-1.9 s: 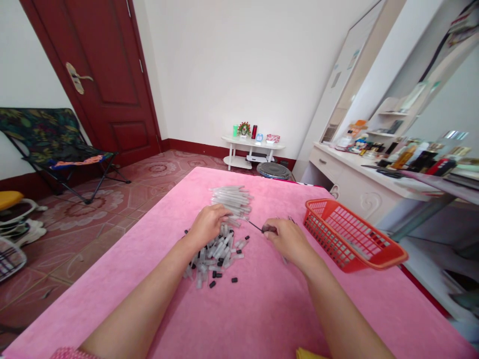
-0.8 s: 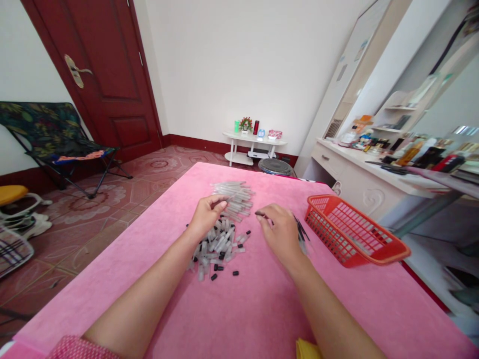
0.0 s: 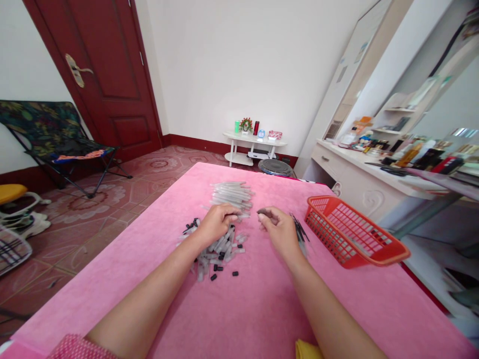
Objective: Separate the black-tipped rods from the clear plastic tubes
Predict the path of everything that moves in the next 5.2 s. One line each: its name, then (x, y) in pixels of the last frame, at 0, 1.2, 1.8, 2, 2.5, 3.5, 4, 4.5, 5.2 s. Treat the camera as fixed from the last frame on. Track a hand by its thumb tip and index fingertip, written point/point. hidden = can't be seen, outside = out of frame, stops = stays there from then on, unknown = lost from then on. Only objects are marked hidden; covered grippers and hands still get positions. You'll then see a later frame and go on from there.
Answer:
clear plastic pen tube: (234, 214) (240, 219) (240, 220) (241, 221) (241, 221) (242, 222) (241, 223) (218, 203) (229, 207)
small black end cap: (259, 213) (255, 219) (255, 221) (256, 222) (254, 223) (256, 223) (256, 226) (213, 185) (209, 199)
clear pen cap: (239, 250) (239, 250) (239, 250) (239, 250) (239, 250) (239, 250) (239, 250) (239, 251) (256, 220)
left hand: (236, 217)/(246, 215) (239, 219)/(250, 217) (239, 220)/(250, 218) (240, 220)/(251, 219) (239, 221)/(250, 218) (240, 221)/(252, 219) (239, 221)/(251, 220) (221, 197)/(221, 191) (225, 202)/(223, 201)
right hand: (261, 216)/(257, 214) (258, 222)/(254, 220) (255, 221)/(256, 222) (257, 218)/(257, 228) (256, 219)/(256, 231) (254, 221)/(256, 230) (257, 217)/(258, 235) (244, 251)/(241, 249) (255, 223)/(251, 220)

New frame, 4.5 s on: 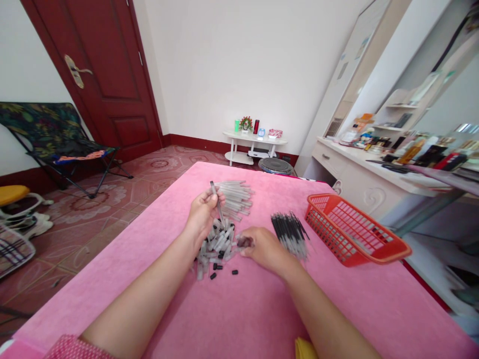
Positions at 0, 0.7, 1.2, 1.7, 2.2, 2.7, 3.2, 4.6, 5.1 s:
clear plastic pen tube: (217, 201) (228, 206) (233, 209) (234, 212) (237, 211) (315, 196) hidden hidden hidden
small black end cap: (212, 183) (208, 198) (211, 201) (212, 205) (222, 197) hidden hidden hidden hidden
clear pen cap: (239, 249) (255, 218) (257, 218) (258, 220) (253, 226) hidden hidden hidden hidden
left hand: (220, 196)/(220, 190) (224, 201)/(222, 200) (229, 202)/(226, 201) (233, 206)/(226, 206) (242, 207)/(235, 205) (234, 202)/(232, 200) (219, 208)/(225, 204) (230, 213)/(238, 209) (230, 214)/(239, 210)
right hand: (244, 250)/(240, 248) (254, 222)/(251, 219) (257, 220)/(254, 218) (258, 219)/(253, 221) (253, 229)/(255, 236) (315, 206)/(314, 201) (300, 209)/(296, 205) (277, 234)/(281, 230) (276, 226)/(273, 227)

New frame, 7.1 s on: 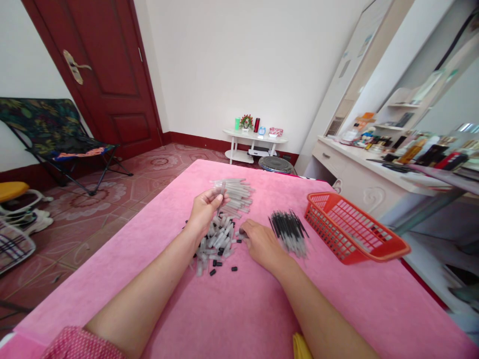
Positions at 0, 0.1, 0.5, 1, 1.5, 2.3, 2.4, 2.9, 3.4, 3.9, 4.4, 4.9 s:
clear plastic pen tube: (222, 194) (222, 194) (222, 195) (222, 195) (237, 211) (241, 214) (241, 214) (241, 214) (241, 215) stops
small black end cap: (234, 268) (234, 268) (234, 268) (234, 268) (258, 210) (256, 213) (256, 214) (255, 215) stops
left hand: (226, 195)/(226, 191) (226, 195)/(225, 191) (226, 195)/(225, 191) (226, 195)/(226, 190) (234, 213)/(245, 208) (238, 215)/(250, 211) (238, 216)/(250, 211) (238, 216)/(248, 213) (238, 218)/(249, 214) stops
right hand: (249, 238)/(241, 235) (250, 238)/(241, 234) (249, 239)/(242, 236) (236, 274)/(236, 269) (260, 215)/(255, 209) (258, 217)/(255, 213) (258, 217)/(255, 213) (258, 218)/(254, 214) (258, 217)/(254, 214) (259, 212)/(258, 225) (257, 218)/(256, 219) (258, 217)/(257, 223)

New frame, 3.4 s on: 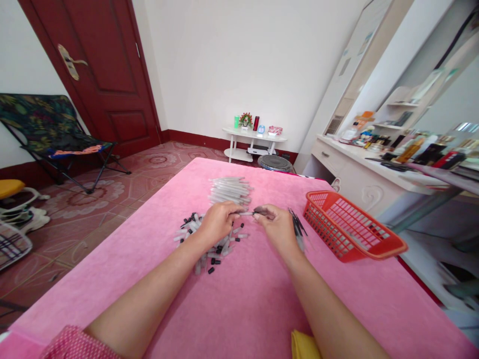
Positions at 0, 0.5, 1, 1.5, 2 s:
right hand: (256, 215)/(253, 212) (258, 210)/(256, 223) (255, 216)/(255, 217) (256, 215)/(255, 221) (255, 216)/(256, 224)

